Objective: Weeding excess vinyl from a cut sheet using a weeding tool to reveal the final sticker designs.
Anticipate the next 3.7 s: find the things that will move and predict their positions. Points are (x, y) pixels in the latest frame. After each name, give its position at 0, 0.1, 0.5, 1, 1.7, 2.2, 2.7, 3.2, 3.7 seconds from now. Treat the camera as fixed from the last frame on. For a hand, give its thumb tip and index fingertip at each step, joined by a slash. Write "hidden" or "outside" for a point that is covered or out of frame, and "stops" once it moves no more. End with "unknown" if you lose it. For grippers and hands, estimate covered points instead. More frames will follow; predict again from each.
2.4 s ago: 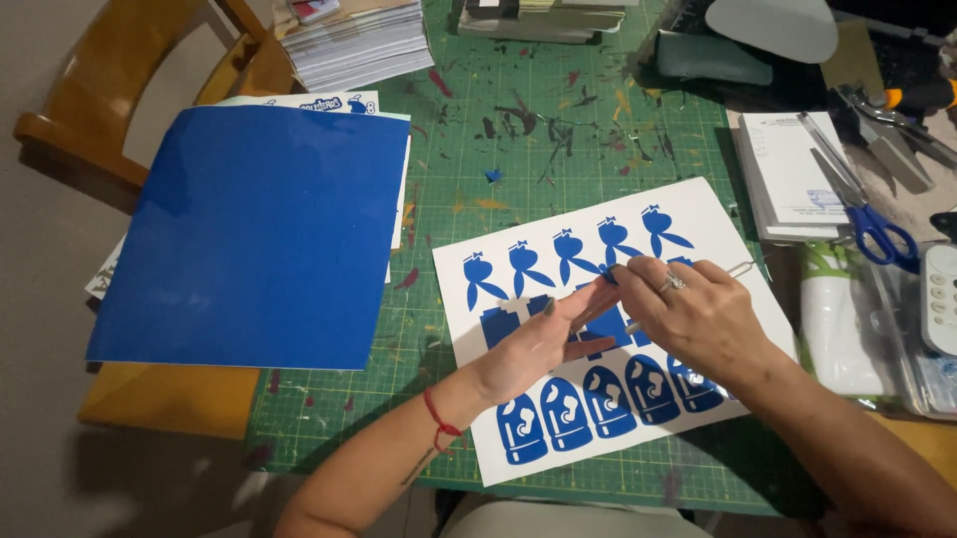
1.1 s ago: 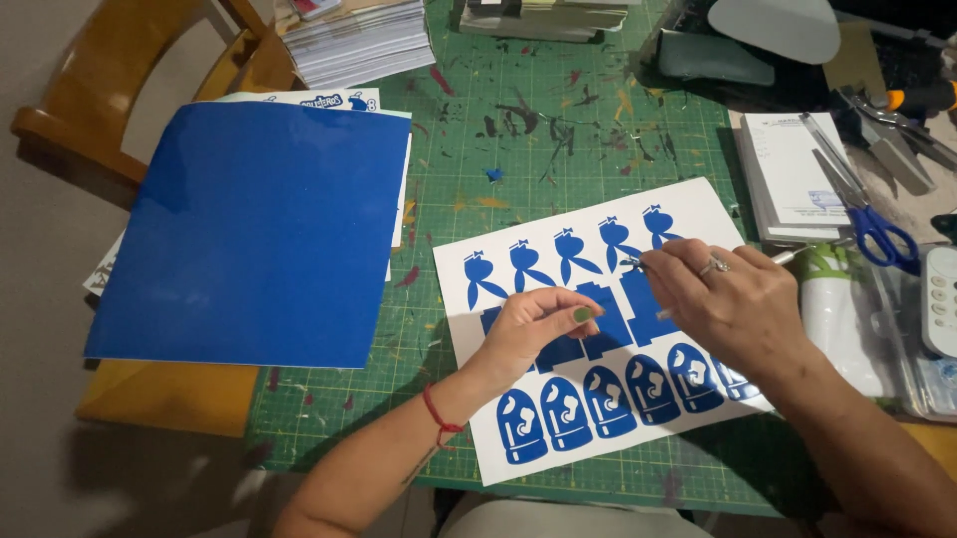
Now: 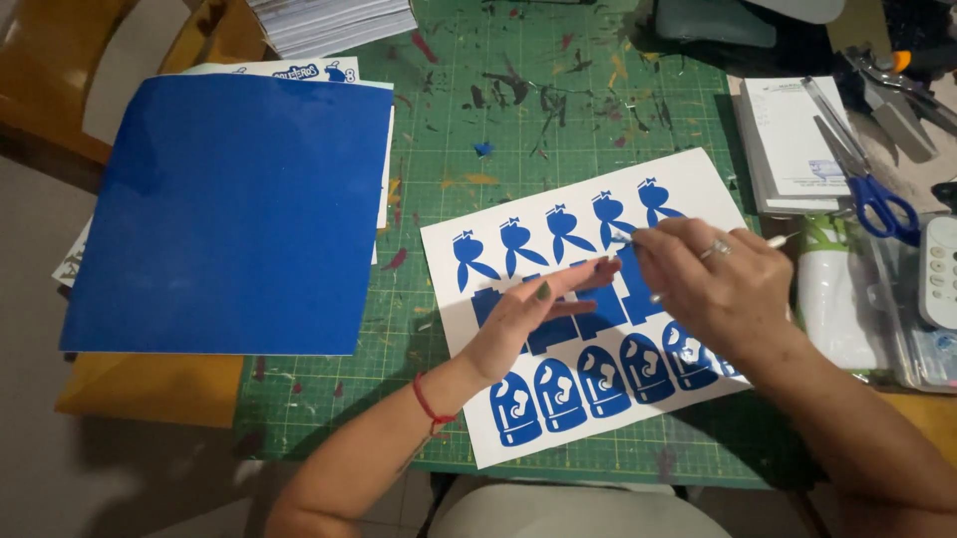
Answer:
silver craft knife: (725, 266) (715, 275) (686, 286) (685, 285) (687, 279) (702, 274) (730, 265) stops
left hand: (552, 287)/(606, 259) (555, 292)/(615, 272) (563, 297)/(605, 268) (572, 302)/(602, 271) (579, 309)/(610, 269) (590, 323)/(615, 275) (602, 331)/(613, 316) (597, 319)/(601, 320) (588, 303)/(587, 318)
right hand: (631, 239)/(641, 230) (625, 258)/(619, 254) (620, 272)/(612, 265) (623, 278)/(611, 273) (621, 277)/(614, 271) (634, 274)/(620, 274) (646, 265)/(643, 243) (637, 264)/(644, 243) (636, 268)/(640, 244)

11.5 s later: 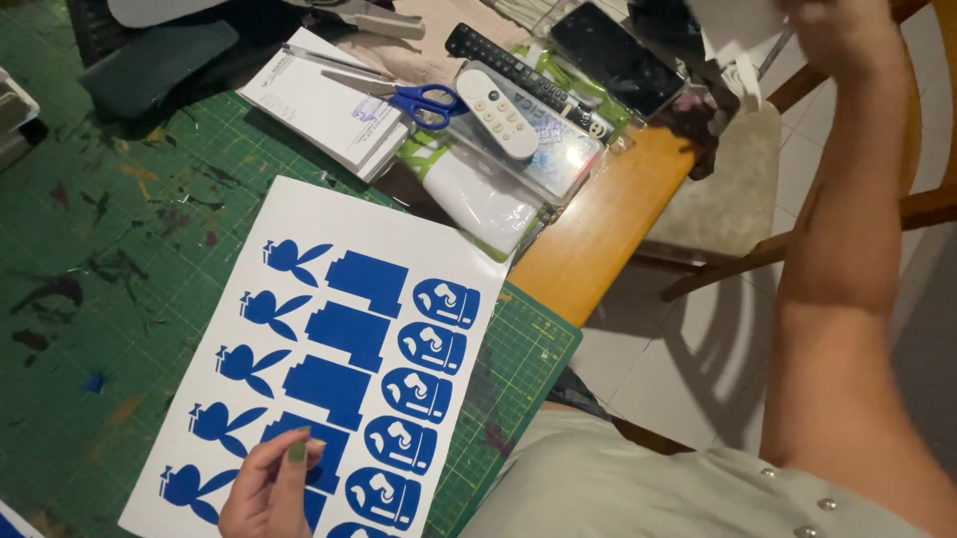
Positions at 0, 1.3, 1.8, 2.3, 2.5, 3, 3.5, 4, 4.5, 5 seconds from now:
white sheet with blue vinyl designs: (321, 386) (321, 386) (321, 386) (321, 386) (323, 389) (329, 397) (345, 392) (335, 384) (337, 382) (330, 389)
silver craft knife: hidden hidden hidden (525, 164) (439, 193) (505, 176) (430, 165) (410, 199) (474, 227) (476, 244)
left hand: (303, 443)/(304, 430) (295, 443)/(305, 428) (280, 503)/(293, 483) (219, 485)/(212, 461) (332, 466)/(232, 423) (335, 489)/(243, 434) (336, 478)/(245, 433) (448, 374)/(399, 315) (457, 369)/(395, 307) (408, 350)/(350, 318)

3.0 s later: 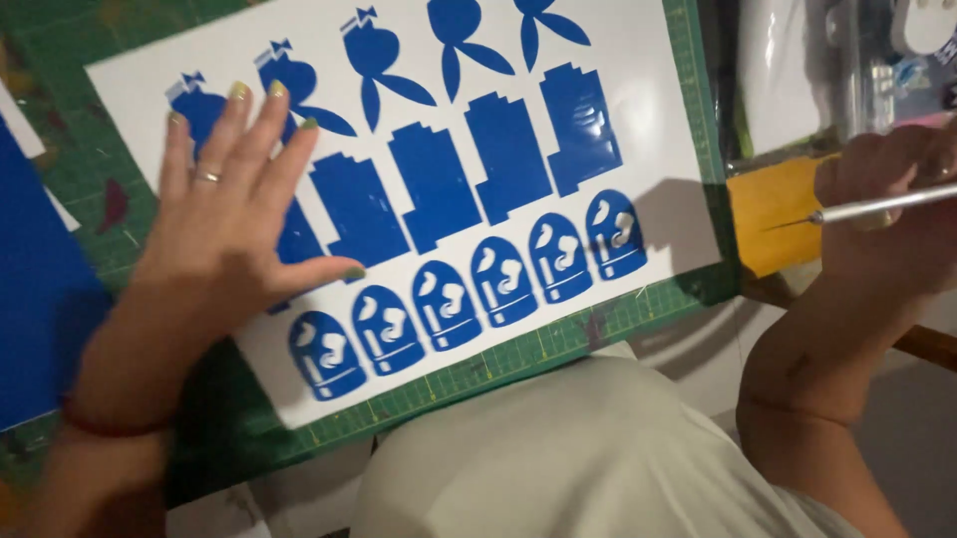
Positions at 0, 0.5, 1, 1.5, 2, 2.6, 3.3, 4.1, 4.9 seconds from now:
white sheet with blue vinyl designs: (426, 187) (437, 193) (445, 180) stops
silver craft knife: (875, 206) (817, 90) (753, 101) (748, 203) (722, 217) (724, 219) (717, 217) (707, 237) (738, 234)
left hand: (352, 274)/(315, 127) (361, 264)/(310, 122) (549, 291)/(577, 194) (562, 296)/(577, 178) (542, 231)/(530, 136) (548, 210)/(552, 137) (481, 224)/(552, 147) (524, 228)/(573, 178) (516, 252)/(590, 196)
right hand: outside/(893, 204) (915, 60)/(824, 81) (893, 67)/(771, 106) (826, 185)/(768, 198) (783, 193)/(734, 214) (785, 193)/(739, 206) (740, 195)/(719, 216) (714, 233)/(706, 244) (746, 218)/(732, 232)

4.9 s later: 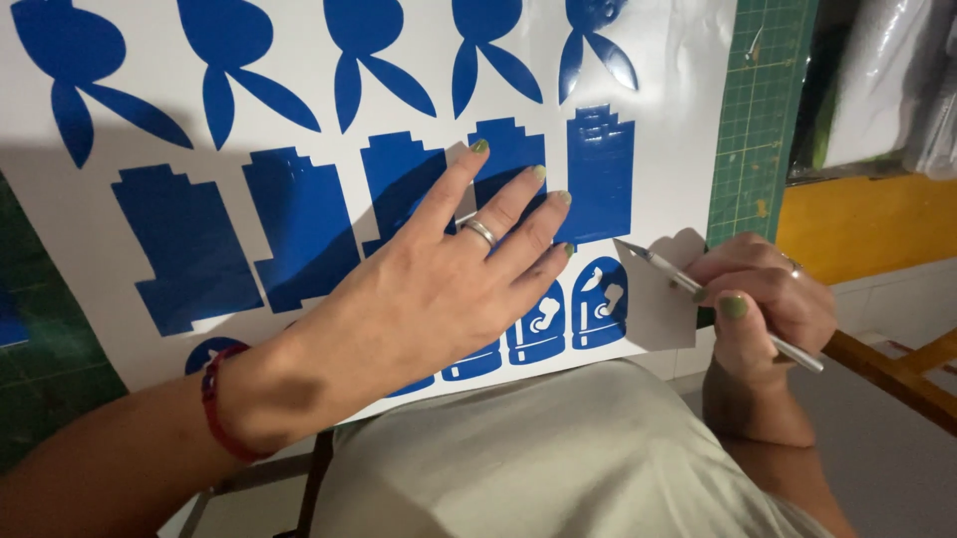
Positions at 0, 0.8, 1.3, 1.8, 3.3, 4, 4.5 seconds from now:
silver craft knife: (718, 303) (712, 302) (702, 306) (697, 307) (689, 305) (688, 304) (691, 289)
left hand: (476, 284)/(571, 240) (463, 287)/(574, 238) (555, 222)/(610, 200) (575, 219)/(613, 212) (496, 201)/(564, 192) (563, 172)/(590, 153) (600, 183)/(595, 146)
right hand: (731, 293)/(710, 296) (721, 290)/(703, 297) (686, 302)/(688, 298) (673, 314)/(680, 300) (685, 307)/(675, 296) (683, 305)/(674, 294) (696, 294)/(686, 281)

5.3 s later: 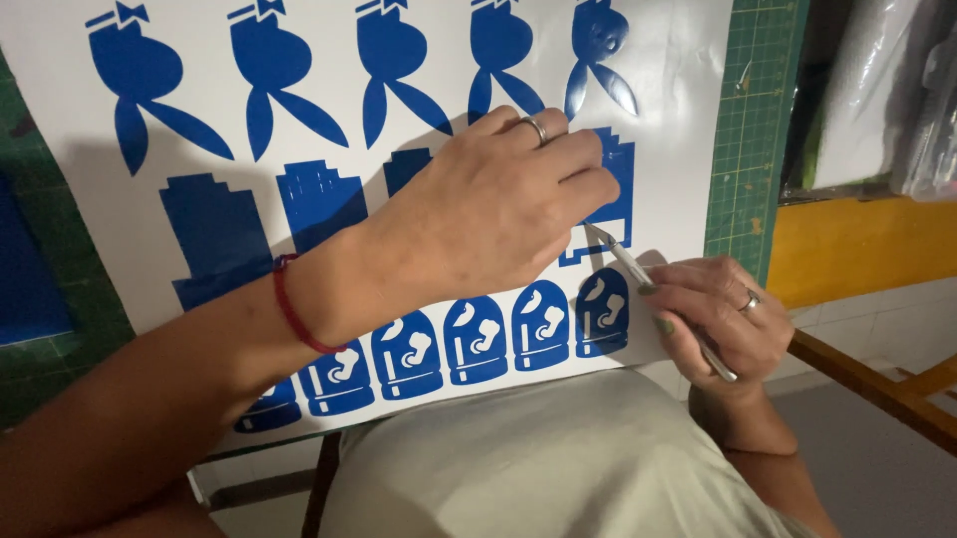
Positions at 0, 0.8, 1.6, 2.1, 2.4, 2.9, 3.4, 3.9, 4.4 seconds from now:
silver craft knife: (662, 302) (644, 308) (666, 302) (685, 298) (690, 298) (687, 292) (698, 303) (676, 279) (678, 271)
small blue vinyl scrap: hidden hidden hidden hidden (581, 222) (580, 230) (557, 73) (496, 17) hidden
left hand: (573, 213)/(600, 189) (566, 226)/(592, 190) (567, 224)/(598, 188) (574, 222)/(599, 186) (589, 230)/(603, 189) (594, 234)/(604, 192) (551, 88)/(561, 2) (485, 31)/outside (510, 49)/(537, 44)
right hand: (662, 307)/(653, 295) (637, 318)/(639, 302) (670, 308)/(661, 297) (695, 301)/(679, 294) (699, 301)/(682, 291) (689, 300)/(677, 288) (714, 305)/(692, 299) (681, 293)/(649, 267) (681, 279)/(654, 254)

